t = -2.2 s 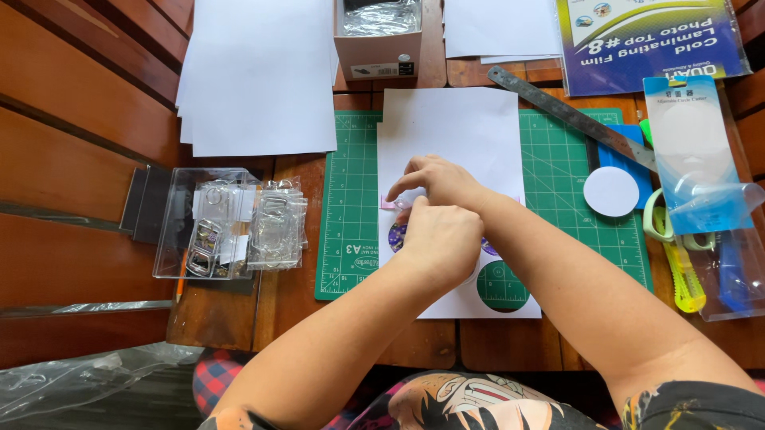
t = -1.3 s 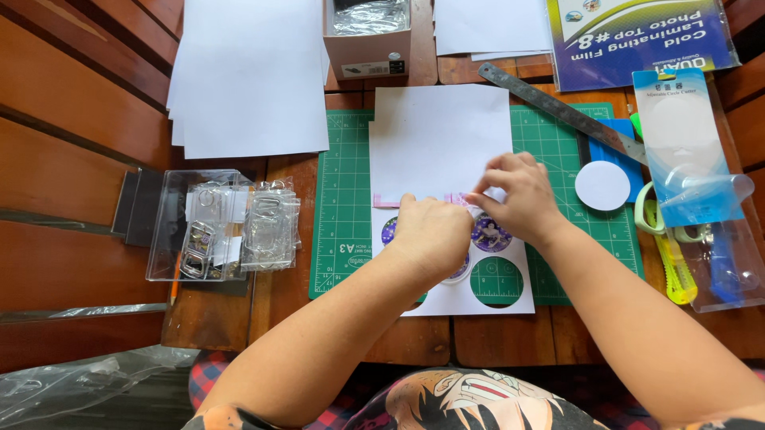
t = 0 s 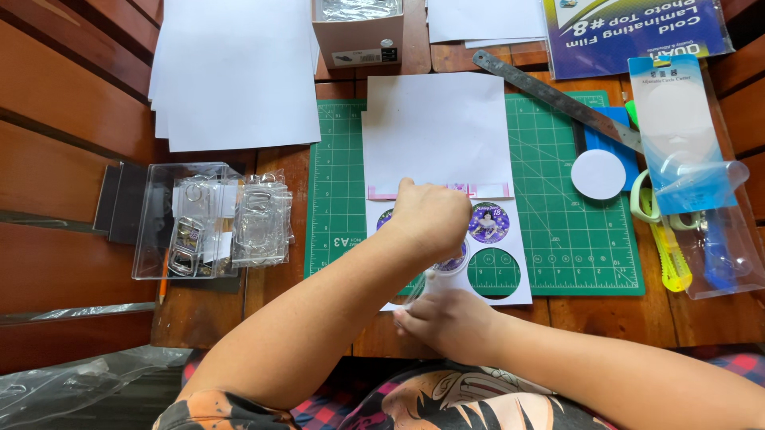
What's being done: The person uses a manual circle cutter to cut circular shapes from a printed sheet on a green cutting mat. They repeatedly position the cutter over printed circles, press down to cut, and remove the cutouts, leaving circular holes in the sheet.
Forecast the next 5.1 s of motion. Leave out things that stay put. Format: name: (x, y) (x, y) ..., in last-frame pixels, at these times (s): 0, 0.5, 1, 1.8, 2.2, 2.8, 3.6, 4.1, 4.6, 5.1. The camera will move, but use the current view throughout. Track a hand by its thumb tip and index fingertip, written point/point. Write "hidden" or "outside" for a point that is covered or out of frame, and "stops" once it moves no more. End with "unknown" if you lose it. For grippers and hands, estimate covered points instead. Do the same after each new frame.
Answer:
clear plastic circle cutter: (429, 276) (453, 258) (393, 223) (400, 227) (421, 214) (474, 238) (473, 238) (448, 217) (443, 209) (442, 207)
sheet printed with purple circles: (471, 236) (471, 236) (471, 236) (471, 236) (471, 236) (471, 236) (471, 236) (466, 207) (469, 215) (469, 207)
round purple cutout with white back: (449, 258) (449, 258) (449, 258) (449, 258) (449, 258) (449, 258) (449, 258) (449, 258) (444, 240) (524, 243)
left hand: (453, 250)/(451, 235) (453, 243)/(456, 225) (457, 228)/(458, 235) (456, 249)/(455, 251) (455, 240)/(453, 245) (450, 241)/(451, 245) (447, 250)/(442, 224) (427, 235)/(424, 212) (414, 225)/(411, 202) (413, 226)/(410, 203)
right hand: (404, 332)/(401, 316) (361, 249)/(362, 235) (429, 344)/(418, 329) (382, 226)/(365, 217) (394, 208)/(387, 197) (501, 225)/(509, 225) (562, 238)/(555, 222) (496, 250)/(486, 237) (448, 251)/(462, 242) (527, 235)/(524, 222)

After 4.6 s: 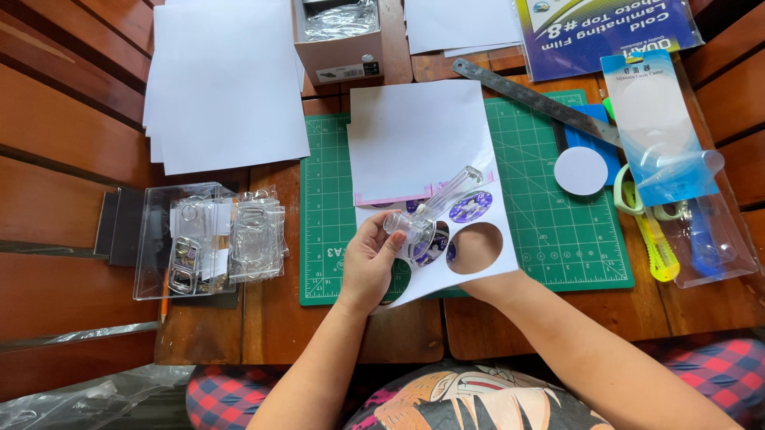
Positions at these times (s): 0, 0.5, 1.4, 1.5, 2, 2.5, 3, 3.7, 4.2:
clear plastic circle cutter: (428, 215) (427, 213) (428, 211) (428, 210) (492, 212) (500, 221) stops
sheet printed with purple circles: (449, 220) (448, 212) (397, 205) stops
round purple cutout with white back: (428, 245) (506, 243) (581, 165) stops
left hand: (400, 233)/(397, 210) (399, 233)/(396, 211) (400, 236)/(393, 211) (400, 235)/(394, 211) (466, 227)/(464, 195) (478, 234)/(476, 195) (453, 240)/(452, 206) stops
right hand: (436, 256)/(449, 246) (511, 236)/(507, 223) (511, 235)/(517, 209) (504, 236)/(507, 210) (575, 188)/(555, 180) (522, 233)/(526, 210) (528, 233)/(529, 214) (526, 231)/(528, 213) (503, 237)/(504, 208)

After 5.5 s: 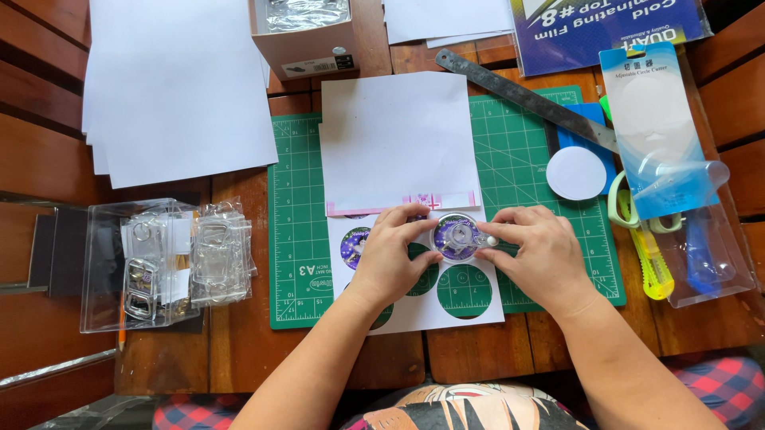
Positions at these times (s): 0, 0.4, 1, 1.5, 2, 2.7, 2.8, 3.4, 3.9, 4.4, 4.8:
clear plastic circle cutter: (483, 240) (483, 240) (483, 240) (483, 240) (483, 240) (484, 240) (484, 239) (482, 242) (491, 244) (488, 249) (463, 267)
left hand: (438, 254)/(436, 220) (439, 254)/(437, 220) (440, 254)/(437, 220) (439, 254)/(437, 219) (439, 255)/(436, 219) (440, 254)/(437, 219) (440, 253)/(437, 219) (464, 235)/(468, 233) (472, 242)/(459, 223) stops
right hand: (483, 250)/(481, 228) (484, 250)/(481, 229) (483, 248)/(481, 228) (483, 249)/(482, 229) (483, 250)/(482, 228) (483, 251)/(482, 233) (483, 251)/(482, 233) (486, 253)/(486, 235) (521, 255)/(522, 225) (535, 274)/(527, 262) (490, 337)/(477, 318)

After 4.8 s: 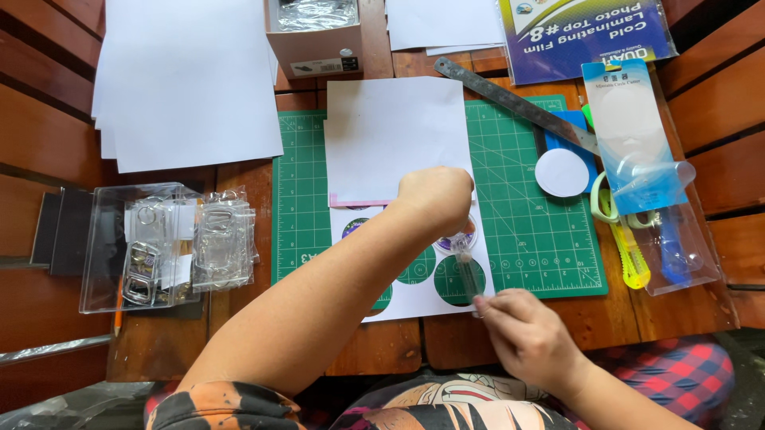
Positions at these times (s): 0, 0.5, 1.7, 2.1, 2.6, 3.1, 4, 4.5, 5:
clear plastic circle cutter: (461, 253) (455, 241) (396, 214) (386, 207) (434, 175) (480, 192) (452, 260) (447, 248) (434, 240)
sheet printed with purple circles: (377, 213) (377, 213) (377, 213) (377, 213) (377, 213) (377, 213) (377, 213) (377, 213) (416, 187)
white paper with pink edge strip: (398, 141) (398, 141) (398, 141) (398, 141) (429, 91) (440, 101) stops
left hand: (467, 232)/(460, 209) (472, 224)/(458, 203) (457, 218)/(460, 227) (452, 216)/(456, 227) (460, 203)/(459, 213) (458, 207)/(459, 212) (468, 225)/(453, 216) (458, 231)/(449, 207) (433, 214)/(432, 197)
right hand: (488, 318)/(475, 299) (400, 280)/(399, 283) (404, 203)/(390, 184) (391, 227)/(371, 202) (420, 180)/(419, 162) (481, 174)/(488, 174) (462, 314)/(463, 316) (494, 213)/(490, 198) (463, 221)/(468, 197)

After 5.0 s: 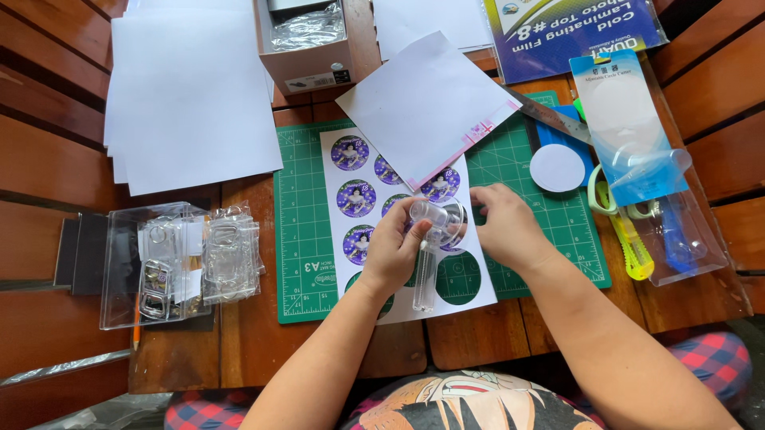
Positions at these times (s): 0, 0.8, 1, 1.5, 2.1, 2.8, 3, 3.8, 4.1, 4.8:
clear plastic circle cutter: (429, 246) (421, 240) (420, 239) (420, 240) (447, 253) (444, 254) (440, 255) (414, 246) (365, 247) (372, 250)
sheet printed with purple circles: (400, 197) (393, 192) (395, 191) (393, 192) (400, 204) (400, 204) (400, 204) (400, 204) (407, 235) (423, 228)
white paper with pink edge strip: (429, 110) (429, 110) (429, 110) (429, 110) (429, 110) (429, 110) (429, 110) (406, 143) (393, 150) (399, 147)
round purple cutout with white back: (451, 228) (444, 224) (444, 226) (450, 253) (570, 189) (555, 170) stops
left hand: (426, 220)/(424, 203) (410, 212)/(410, 194) (409, 211)/(409, 194) (407, 211)/(408, 193) (457, 239)/(448, 212) (457, 237)/(453, 207) (454, 237)/(451, 206) (422, 233)/(415, 200) (365, 227)/(356, 200) (370, 230)/(359, 204)
right hand: (457, 225)/(462, 201) (441, 252)/(467, 213) (443, 256)/(464, 212) (454, 249)/(466, 232) (593, 182)/(598, 166) (521, 202)/(523, 186) (480, 174)/(495, 157) (440, 181)/(455, 181) (438, 186)/(464, 181) (459, 160)/(475, 137)

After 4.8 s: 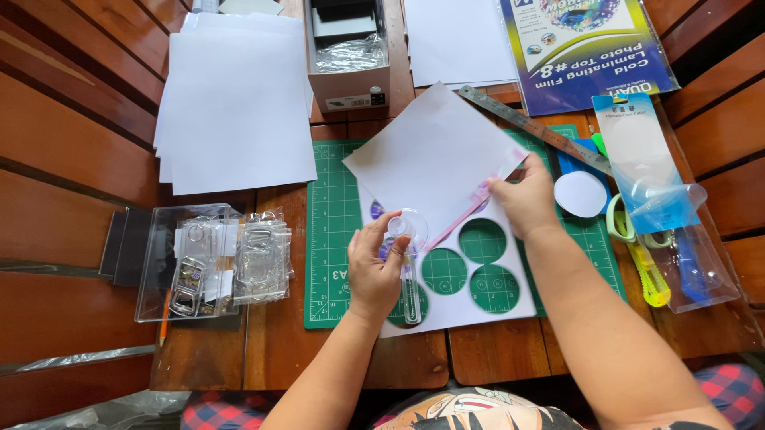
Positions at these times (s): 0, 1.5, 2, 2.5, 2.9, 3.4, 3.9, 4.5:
clear plastic circle cutter: (408, 257) (403, 240) (404, 239) (402, 241) (398, 241) (394, 242) (331, 222) (395, 232)
sheet printed with purple circles: (452, 241) (467, 199) (467, 199) (467, 199) (444, 195) (440, 198) (484, 192) (461, 209)
white paper with pink edge strip: (435, 162) (475, 120) (475, 120) (475, 120) (475, 120) (475, 120) (447, 125) (438, 139)
left hand: (408, 238)/(398, 213) (406, 219)/(398, 195) (403, 220)/(398, 197) (403, 221)/(399, 201) (396, 220)/(394, 200) (390, 219)/(388, 197) (316, 211)/(300, 185) (400, 212)/(394, 185)

